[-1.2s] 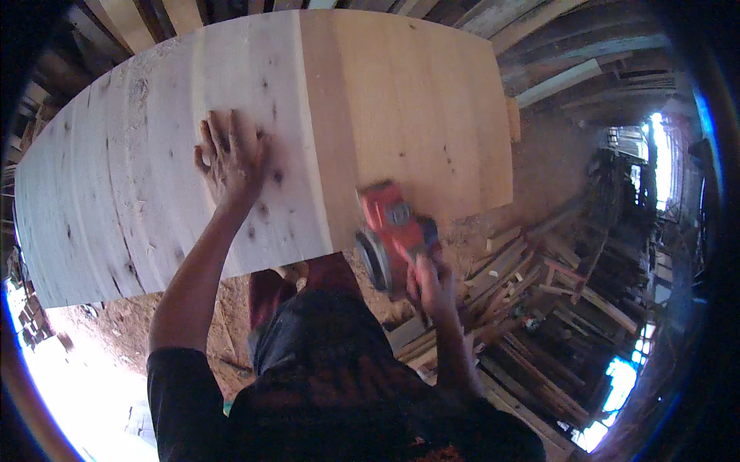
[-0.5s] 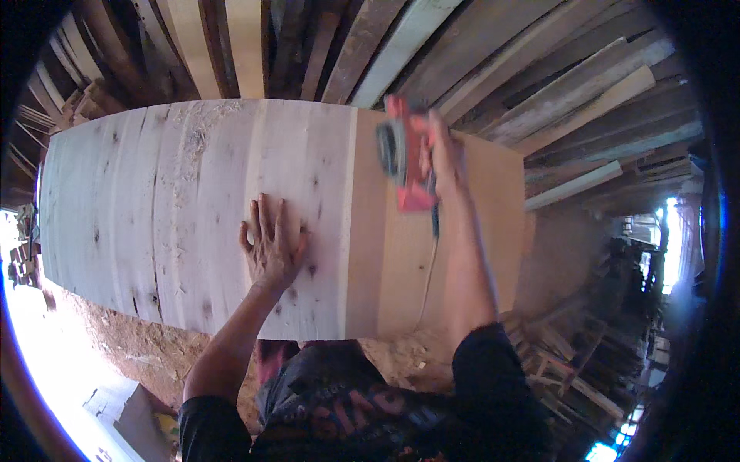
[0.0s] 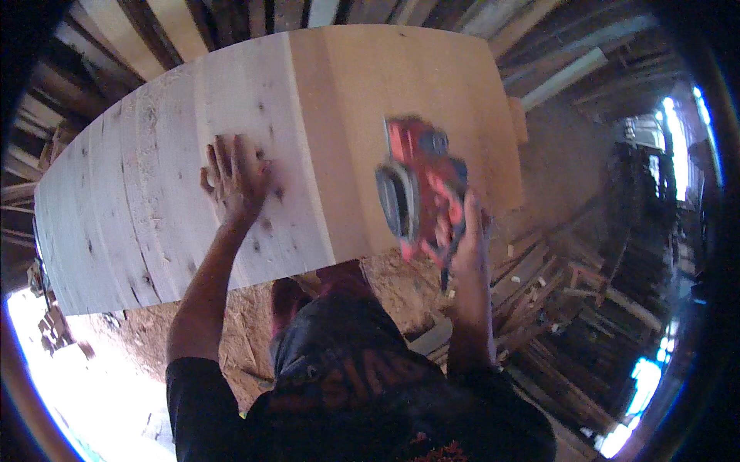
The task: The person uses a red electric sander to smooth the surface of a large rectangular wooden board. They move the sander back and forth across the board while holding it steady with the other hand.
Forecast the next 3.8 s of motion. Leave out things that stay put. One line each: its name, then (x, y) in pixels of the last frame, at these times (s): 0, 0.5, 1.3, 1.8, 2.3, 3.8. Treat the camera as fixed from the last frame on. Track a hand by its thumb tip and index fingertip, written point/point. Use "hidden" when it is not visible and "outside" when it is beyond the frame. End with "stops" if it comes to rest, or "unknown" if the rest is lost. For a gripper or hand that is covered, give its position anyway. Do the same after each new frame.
red electric sander: (421, 188) (438, 338) (397, 315) (382, 325) (321, 293) (239, 300)
left hand: (263, 166)/(236, 138) (301, 319)/(300, 305) (250, 334)/(253, 328) (220, 332)/(224, 325) (187, 267)/(200, 266) (173, 346)/(179, 341)
right hand: (473, 193)/(442, 203) (460, 329)/(448, 327) (416, 306)/(406, 303) (400, 327)/(387, 317) (333, 295)/(326, 289) (243, 286)/(248, 285)

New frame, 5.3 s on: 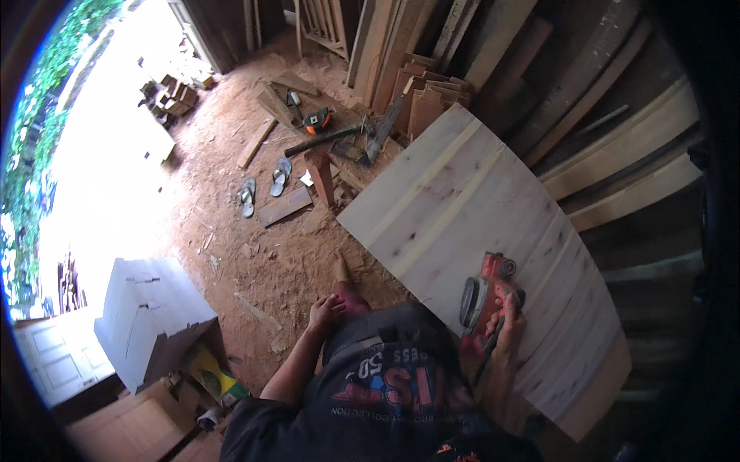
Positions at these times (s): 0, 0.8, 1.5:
red electric sander: (489, 301) (448, 234) (466, 244)
left hand: (332, 294)/(337, 296) (299, 274)/(299, 273) (299, 244)/(302, 237)
right hand: (511, 293)/(497, 301) (467, 225)/(457, 233) (470, 242)/(474, 249)

